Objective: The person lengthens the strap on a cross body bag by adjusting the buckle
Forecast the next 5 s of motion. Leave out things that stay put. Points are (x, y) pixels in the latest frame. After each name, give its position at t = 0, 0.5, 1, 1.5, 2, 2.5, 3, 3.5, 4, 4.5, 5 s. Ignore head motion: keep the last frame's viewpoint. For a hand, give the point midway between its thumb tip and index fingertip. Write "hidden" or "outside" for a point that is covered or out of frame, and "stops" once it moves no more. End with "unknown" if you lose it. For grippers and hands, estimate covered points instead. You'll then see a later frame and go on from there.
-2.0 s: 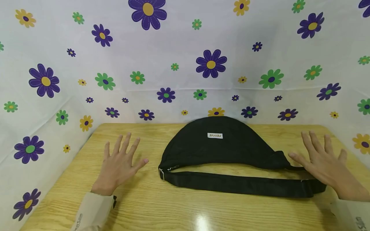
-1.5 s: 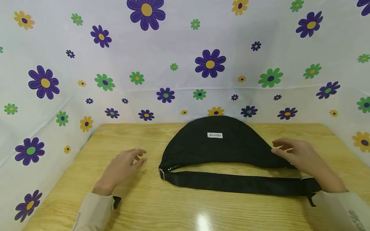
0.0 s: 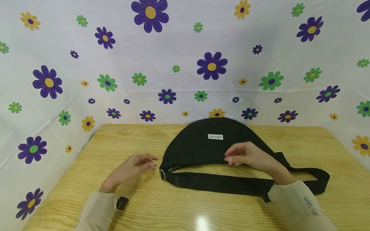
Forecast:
left hand: (158, 159) (160, 162) (164, 164) (166, 162) (169, 161) (171, 159) (171, 157) (172, 160) (176, 163) (176, 160) (172, 158)
right hand: (226, 157) (215, 161) (204, 166) (194, 168) (189, 168) (186, 166) (187, 166) (187, 163) (187, 164) (185, 162) (181, 161)

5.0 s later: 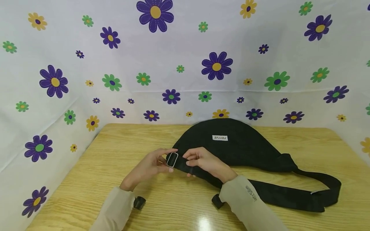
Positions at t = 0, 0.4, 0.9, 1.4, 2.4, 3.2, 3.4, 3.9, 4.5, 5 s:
right hand: (185, 161) (184, 160) (182, 159) (188, 161) (186, 162) (191, 164) (192, 165) (186, 161) (194, 163) (195, 164)

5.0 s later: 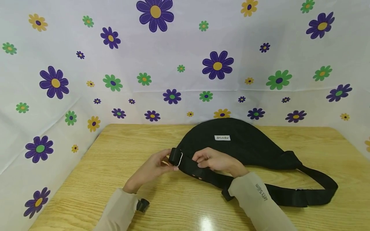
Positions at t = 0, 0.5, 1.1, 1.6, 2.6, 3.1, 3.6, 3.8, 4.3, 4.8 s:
right hand: (196, 164) (188, 159) (196, 164) (189, 161) (181, 158) (179, 160) (183, 158) (185, 158) (192, 158) (199, 159)

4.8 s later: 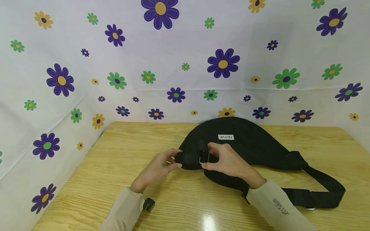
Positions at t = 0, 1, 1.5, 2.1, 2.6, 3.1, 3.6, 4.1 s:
right hand: (203, 158) (211, 160) (213, 160) (218, 160) (222, 161) (226, 160) (235, 158) (236, 157)

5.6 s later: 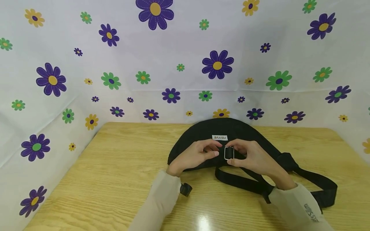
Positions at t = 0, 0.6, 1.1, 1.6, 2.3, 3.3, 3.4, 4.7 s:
left hand: (220, 148) (223, 149) (226, 152) (227, 153) (225, 150) (222, 145) stops

